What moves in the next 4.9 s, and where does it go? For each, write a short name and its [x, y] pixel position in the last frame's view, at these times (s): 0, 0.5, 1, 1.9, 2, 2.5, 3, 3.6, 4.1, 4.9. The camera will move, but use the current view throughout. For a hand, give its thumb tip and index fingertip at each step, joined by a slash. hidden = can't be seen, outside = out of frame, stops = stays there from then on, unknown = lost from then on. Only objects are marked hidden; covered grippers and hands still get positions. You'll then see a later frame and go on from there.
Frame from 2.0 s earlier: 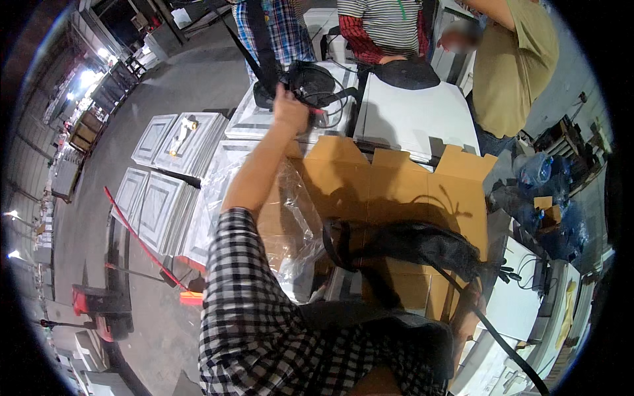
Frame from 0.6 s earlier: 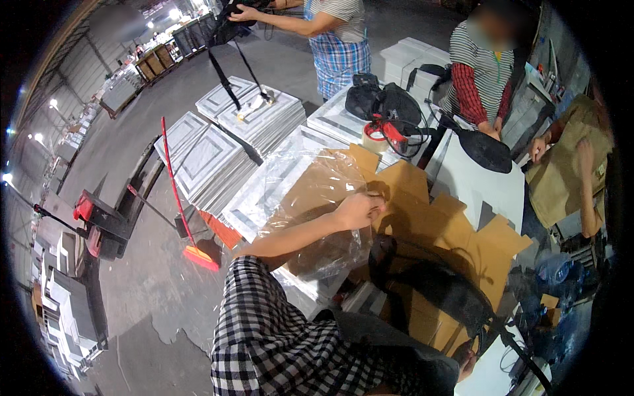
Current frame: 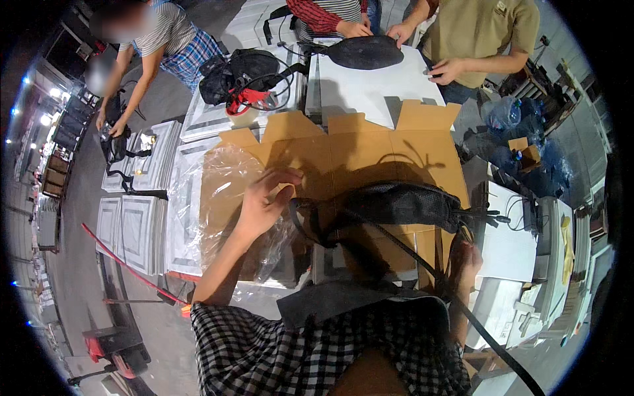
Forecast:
left hand: [287, 190]/[294, 184] [291, 209]/[297, 195] [260, 179]/[264, 171] [261, 187]/[261, 185] [261, 187]/[262, 185] [259, 188]/[260, 186] [260, 189]/[261, 185] [260, 188]/[260, 185] [261, 187]/[261, 185] outside
right hand: [468, 246]/[463, 246] [496, 234]/[489, 227] [471, 234]/[468, 231] [468, 237]/[464, 235] [468, 238]/[464, 236] [467, 237]/[463, 235] [466, 238]/[462, 239] [467, 238]/[463, 237] stops

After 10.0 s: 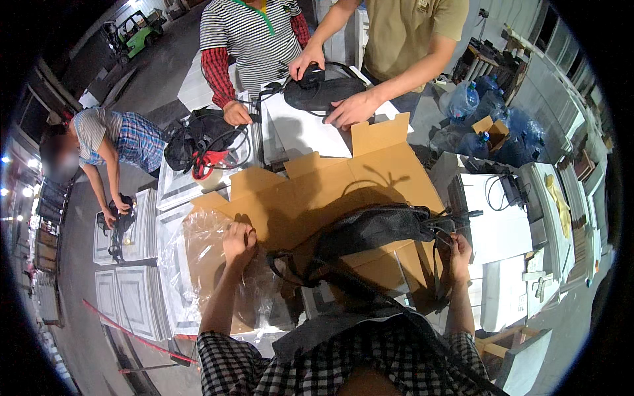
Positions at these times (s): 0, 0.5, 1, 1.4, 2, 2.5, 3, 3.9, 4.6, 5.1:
left hand: [251, 232]/[248, 232] [251, 232]/[248, 231] [250, 231]/[248, 231] [251, 231]/[248, 230] [251, 231]/[248, 230] [250, 231]/[248, 231] [250, 231]/[248, 230] [251, 231]/[248, 231] [249, 231]/[247, 229] [264, 211]/[263, 200]
right hand: [453, 240]/[448, 238] [453, 239]/[449, 237] [454, 239]/[450, 237] [454, 239]/[449, 239] [453, 241]/[449, 239] [453, 239]/[449, 238] [452, 239]/[448, 237] [454, 239]/[449, 240] [452, 238]/[449, 238] [468, 226]/[464, 222]

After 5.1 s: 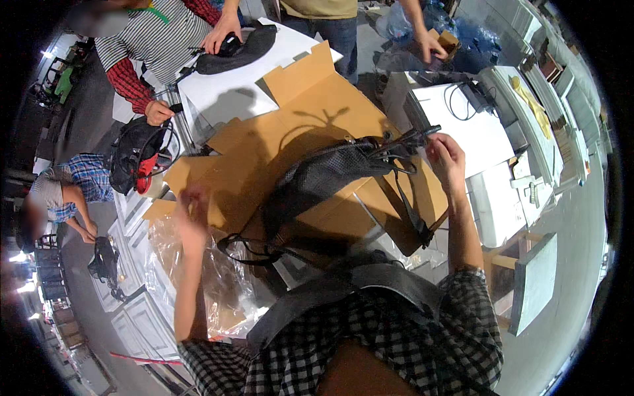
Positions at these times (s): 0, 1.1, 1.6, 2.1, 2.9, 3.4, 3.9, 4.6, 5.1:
black mesh waist bag: [322, 178] [319, 176] [316, 180] [314, 179] [332, 183] [317, 185] [320, 172] [320, 173] [309, 188]
left hand: [206, 200]/[201, 189] [330, 145]/[346, 136] [313, 152]/[304, 153] [278, 172]/[269, 170] [337, 191]/[336, 179] [298, 133]/[301, 127] [272, 194]/[273, 182] [290, 186]/[289, 161] [281, 160]/[288, 157]
right hand: [432, 145]/[426, 141] [383, 145]/[371, 132] [368, 148]/[362, 140] [360, 151]/[357, 147] [358, 144]/[356, 144] [357, 135]/[353, 133] [364, 127]/[358, 122] [381, 202]/[377, 193] [337, 170]/[329, 159]

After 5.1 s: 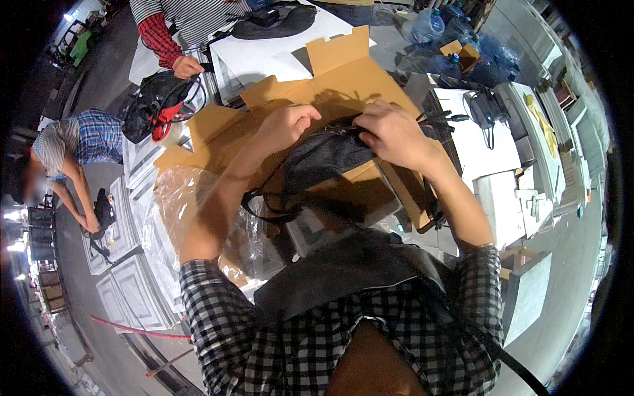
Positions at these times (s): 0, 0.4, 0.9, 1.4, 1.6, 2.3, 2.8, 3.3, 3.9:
black mesh waist bag: [335, 152] [337, 156] [340, 152] [339, 156] [340, 149] [346, 153] [355, 150] [355, 153] [350, 153]
left hand: [313, 121]/[319, 121] [329, 134]/[325, 134] [324, 124]/[320, 126] [337, 124]/[337, 120] [304, 129]/[305, 123] [328, 146]/[334, 139] [321, 149]/[321, 136] [321, 156]/[325, 133] [318, 161]/[329, 139]
right hand: [369, 135]/[362, 124] [374, 140]/[368, 133] [348, 121]/[356, 120] [357, 133]/[352, 129] [359, 126]/[351, 121] [379, 172]/[365, 170] [372, 198]/[361, 182] [379, 199]/[364, 181] [390, 218]/[384, 197]

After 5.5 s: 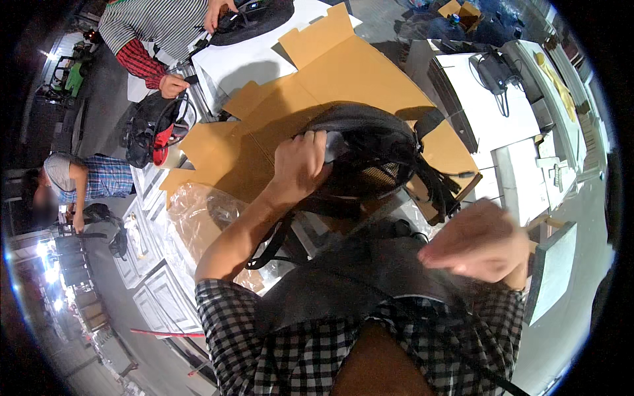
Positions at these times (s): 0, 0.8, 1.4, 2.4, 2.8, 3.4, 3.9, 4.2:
dark gray power bank: [329, 147] [330, 150] [329, 151] [327, 146] [327, 146] [318, 153] stops
left hand: [328, 161]/[320, 142] [325, 167]/[316, 146] [324, 167]/[319, 147] [323, 163]/[319, 134] [322, 161]/[317, 138] [337, 203]/[340, 193] [347, 212]/[347, 205] [352, 213]/[353, 205]
right hand: [450, 270]/[436, 261] [370, 146]/[378, 138] [376, 143]/[380, 135] [344, 119]/[361, 116] [435, 124]/[433, 128] [422, 168]/[417, 161] [398, 161]/[404, 163] [397, 159]/[400, 164]

